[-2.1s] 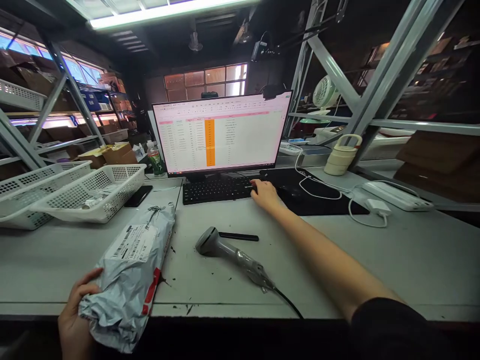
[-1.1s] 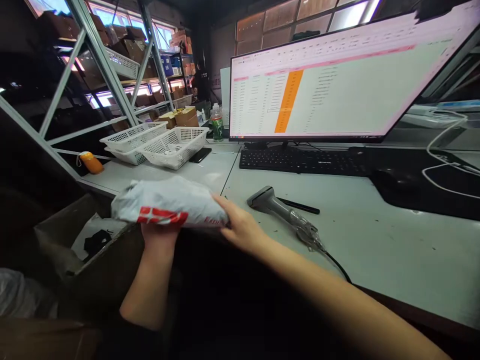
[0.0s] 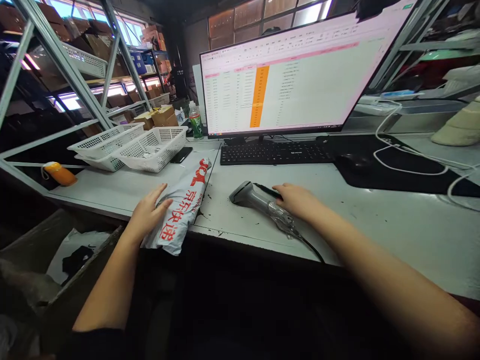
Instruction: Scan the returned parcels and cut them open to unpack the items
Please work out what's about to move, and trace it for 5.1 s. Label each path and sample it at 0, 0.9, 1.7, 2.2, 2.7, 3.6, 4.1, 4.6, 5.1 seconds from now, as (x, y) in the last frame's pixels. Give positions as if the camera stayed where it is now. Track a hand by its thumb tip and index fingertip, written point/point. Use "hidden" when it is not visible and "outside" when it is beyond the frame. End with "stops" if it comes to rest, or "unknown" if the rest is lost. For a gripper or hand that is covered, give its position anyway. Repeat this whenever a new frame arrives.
gray plastic courier mailer: (180, 203) (184, 207) (170, 232) (174, 234) (184, 233) (188, 232) (188, 235) (202, 251) (200, 252)
black utility knife: (269, 191) (256, 165) (226, 186) (223, 173) (226, 173) (227, 175) (272, 191) (321, 209) (321, 209)
yellow and white plastic pouch: hidden hidden hidden hidden hidden hidden hidden (228, 218) (218, 212)
right hand: (279, 198)/(273, 191) (232, 173)/(240, 175) (211, 198)/(225, 199) (214, 189)/(216, 185) (224, 185)/(222, 182) (252, 170)/(245, 170) (275, 189)/(268, 181) (237, 235)/(233, 237) (243, 234)/(251, 221)

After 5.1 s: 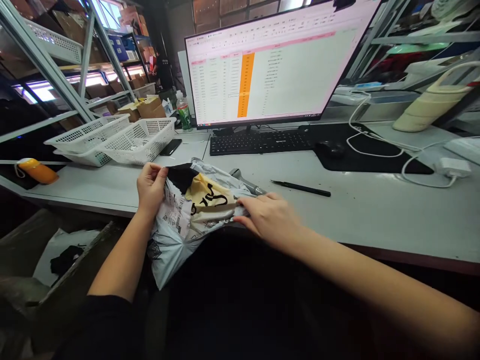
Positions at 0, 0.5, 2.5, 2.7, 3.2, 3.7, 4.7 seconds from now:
gray plastic courier mailer: (191, 220) (184, 234) (70, 251) stops
gray barcode scanner: (249, 185) (249, 185) (249, 185) (249, 185) (249, 185) (249, 185) (217, 189)
yellow and white plastic pouch: (209, 197) (186, 187) hidden (148, 103) (178, 202) (171, 192) (166, 189)
left hand: (166, 168)/(161, 173) (176, 175)/(172, 175) (98, 209)/(93, 203) (132, 185)/(120, 158) (156, 194)/(136, 184) (155, 203)/(129, 187) (183, 217)/(190, 212)
right hand: (233, 216)/(240, 204) (202, 201)/(194, 195) unknown

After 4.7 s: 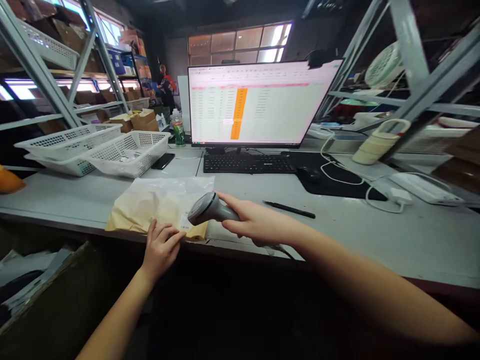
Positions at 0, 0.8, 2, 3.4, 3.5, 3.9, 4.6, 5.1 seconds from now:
gray barcode scanner: (219, 211) (258, 210) stops
yellow and white plastic pouch: (161, 207) (162, 211) (187, 231) (211, 285) (209, 286) (202, 286) (211, 292) (213, 304)
left hand: (177, 238)/(185, 233) (184, 229)/(184, 226) (198, 274)/(204, 262) (150, 261)/(163, 262) unknown
right hand: (226, 222)/(212, 193) (278, 179)/(274, 169) (189, 198)/(191, 203) (266, 273)/(257, 264) (252, 278)/(241, 267) (229, 286)/(223, 279) (230, 303)/(237, 298) (229, 303)/(226, 316)

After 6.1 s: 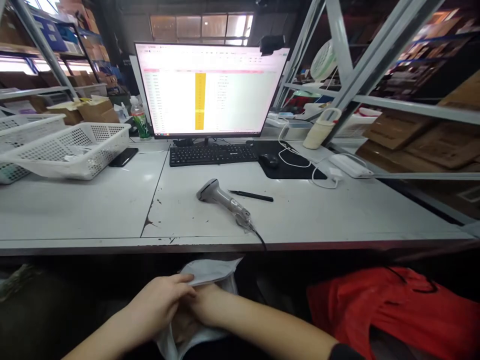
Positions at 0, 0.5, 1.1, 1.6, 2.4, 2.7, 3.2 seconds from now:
yellow and white plastic pouch: (203, 295) (197, 290) (194, 288) (198, 287) (198, 296) stops
beige garment: (185, 326) (187, 309) (198, 316) (204, 309) (218, 316) (220, 311) (221, 305)
left hand: (172, 299)/(196, 300) (163, 287)/(182, 275) (162, 288)/(179, 262) (166, 291)/(184, 263) (186, 286)/(187, 287) (187, 284)/(186, 287) (187, 282)/(184, 289)
right hand: (187, 302)/(179, 302) (191, 295)/(178, 288) (212, 328)/(195, 323) (222, 325)/(206, 303) (233, 301)/(241, 309) (234, 294)/(242, 302) (235, 292)/(240, 295)

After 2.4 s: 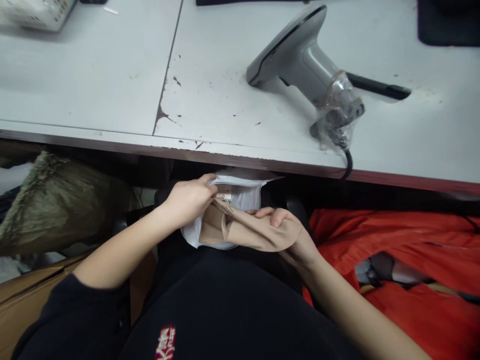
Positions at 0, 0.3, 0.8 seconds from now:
beige garment: (247, 228) (249, 223) (250, 218)
right hand: (272, 222)/(276, 227) (274, 216)/(276, 221) (272, 212)/(275, 214)

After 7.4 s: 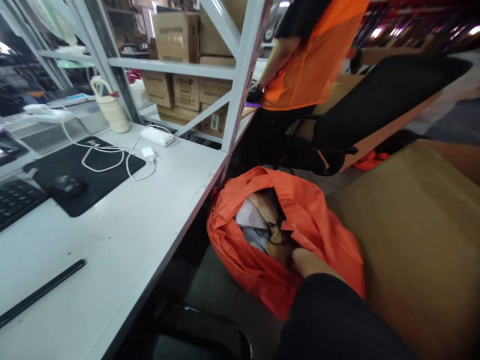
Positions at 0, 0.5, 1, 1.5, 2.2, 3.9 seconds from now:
gray barcode scanner: hidden outside outside outside hidden (46, 316)
small cardboard parcel with label: hidden (281, 208) outside hidden hidden hidden

